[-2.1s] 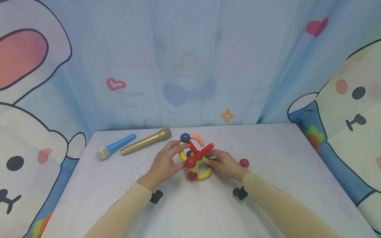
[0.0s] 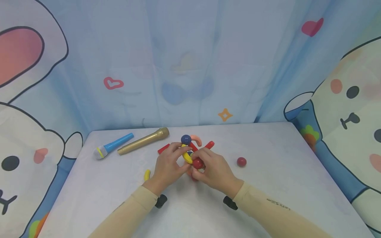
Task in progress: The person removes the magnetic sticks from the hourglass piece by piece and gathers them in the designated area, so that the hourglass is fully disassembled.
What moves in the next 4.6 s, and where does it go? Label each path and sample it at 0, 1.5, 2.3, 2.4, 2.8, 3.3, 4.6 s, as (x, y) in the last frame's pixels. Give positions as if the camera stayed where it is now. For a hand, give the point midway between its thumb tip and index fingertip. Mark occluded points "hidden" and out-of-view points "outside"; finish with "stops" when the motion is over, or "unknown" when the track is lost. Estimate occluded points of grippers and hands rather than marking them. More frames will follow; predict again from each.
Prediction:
red magnetic ball: (198, 163) (201, 161) (215, 157) (222, 157) (249, 157) (253, 158) hidden
right hand: (202, 163) (204, 161) (219, 157) (227, 157) (255, 156) (261, 157) (221, 137)

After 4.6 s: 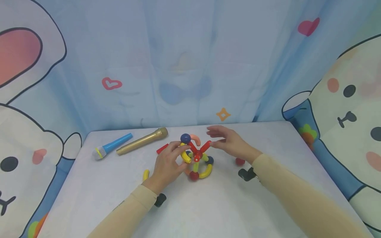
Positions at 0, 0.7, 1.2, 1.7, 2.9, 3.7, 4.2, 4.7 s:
yellow curved magnetic stick: (185, 156) (184, 156) (184, 156) (184, 156) (183, 157) (163, 171) (157, 177) (154, 179)
left hand: (201, 153) (200, 153) (201, 153) (200, 153) (199, 153) (181, 169) (175, 176) (174, 179)
right hand: (219, 137) (200, 144) (200, 144) (197, 140) stops

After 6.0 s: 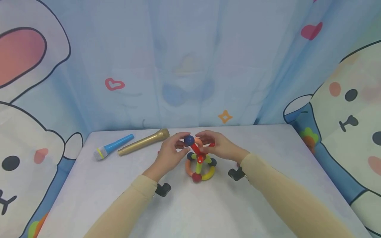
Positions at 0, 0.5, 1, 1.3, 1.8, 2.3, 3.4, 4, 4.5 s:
blue magnetic ball: (189, 140) (189, 140) (188, 141) (184, 142) (183, 142) (182, 144) (188, 154) (190, 156) (190, 156)
peach curved magnetic stick: (198, 141) (197, 142) (195, 143) (190, 144) hidden hidden hidden hidden hidden
red straight magnetic stick: (200, 159) (200, 159) (200, 159) (198, 158) (198, 158) (199, 158) (207, 159) stops
red straight magnetic stick: (210, 146) (209, 148) (208, 147) (204, 145) (204, 146) stops
red straight magnetic stick: (195, 149) (195, 149) (195, 149) (192, 150) (192, 150) (190, 150) (196, 157) stops
left hand: (200, 141) (202, 141) (202, 142) (198, 143) (199, 144) (197, 145) (200, 153) (202, 157) (202, 156)
right hand: (207, 143) (211, 146) (213, 145) (210, 144) (213, 147) (210, 145) (211, 148) (219, 145) (201, 157)

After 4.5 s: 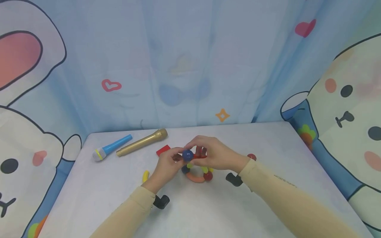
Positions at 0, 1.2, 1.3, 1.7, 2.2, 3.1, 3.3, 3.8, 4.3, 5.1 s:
blue magnetic ball: (188, 155) (189, 155) (189, 154) (191, 152) (195, 148) (241, 150) (252, 158) (259, 166) (259, 160) (258, 161)
peach curved magnetic stick: hidden hidden hidden hidden (186, 155) (166, 174) (161, 180) (159, 181) (161, 181) (159, 177)
left hand: (199, 155) (200, 155) (200, 155) (201, 154) (201, 156) (180, 167) (175, 171) (173, 173) (173, 172) (205, 160)
right hand: (199, 156) (198, 156) (198, 156) (199, 155) (203, 150) (248, 151) (261, 159) (267, 166) (266, 159) (269, 157)

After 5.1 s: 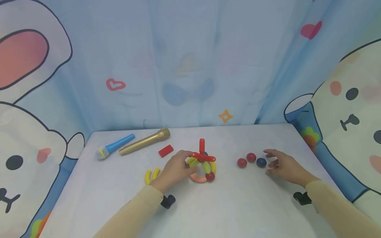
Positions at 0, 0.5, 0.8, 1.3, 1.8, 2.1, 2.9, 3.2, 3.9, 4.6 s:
red straight magnetic stick: (210, 159) (210, 159) (210, 160) (210, 157) (216, 155) (239, 148) (276, 162) stops
right hand: (272, 159) (224, 158) (214, 160) (215, 159) (221, 157) (246, 151) (283, 162) (281, 166) (284, 170) (277, 156)

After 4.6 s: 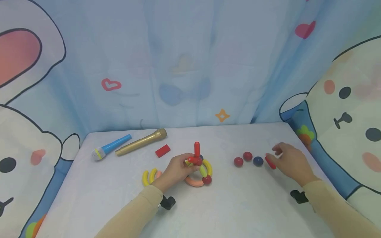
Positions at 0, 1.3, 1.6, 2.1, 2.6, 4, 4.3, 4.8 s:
red straight magnetic stick: (197, 149) (280, 151) (286, 161) (279, 160) stops
red straight magnetic stick: (192, 160) (192, 160) (192, 160) (192, 160) (192, 160) (195, 161) (204, 151) (270, 150)
right hand: (273, 155) (283, 151) (290, 161) (285, 160) (288, 162) (204, 163) (212, 155) (275, 149)

